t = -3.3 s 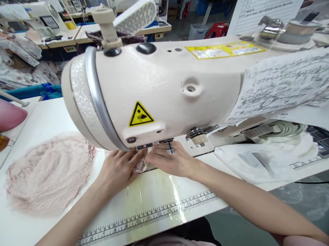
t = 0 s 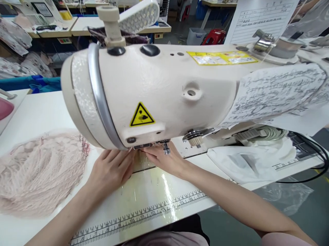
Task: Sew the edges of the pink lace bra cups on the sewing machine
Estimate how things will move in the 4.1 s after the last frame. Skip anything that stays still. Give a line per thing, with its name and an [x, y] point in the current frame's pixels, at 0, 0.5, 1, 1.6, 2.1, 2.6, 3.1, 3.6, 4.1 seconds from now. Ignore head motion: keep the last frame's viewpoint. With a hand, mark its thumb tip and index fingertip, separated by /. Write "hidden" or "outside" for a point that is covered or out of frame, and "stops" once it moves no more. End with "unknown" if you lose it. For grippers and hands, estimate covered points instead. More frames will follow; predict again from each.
left hand: [132, 158]/[138, 147] [137, 159]/[139, 149] [137, 157]/[137, 146] [137, 157]/[136, 146] [137, 157]/[137, 145] [137, 157]/[138, 146] [137, 158]/[137, 146] [129, 151]/[122, 155] [73, 141]/[79, 134]
right hand: [145, 150]/[140, 150] [144, 154]/[141, 146] [144, 154]/[139, 145] [144, 155]/[139, 143] [143, 155]/[138, 144] [144, 155]/[138, 144] [145, 155]/[140, 144] [146, 151]/[142, 143] [146, 151]/[144, 144]

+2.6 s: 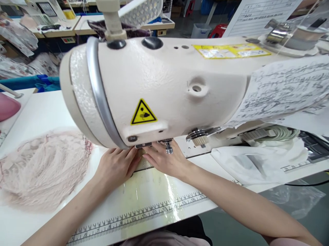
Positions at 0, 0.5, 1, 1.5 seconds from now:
left hand: [139, 156]/[140, 145] [139, 157]/[139, 145] [131, 150]/[124, 153] [75, 139]/[81, 132]

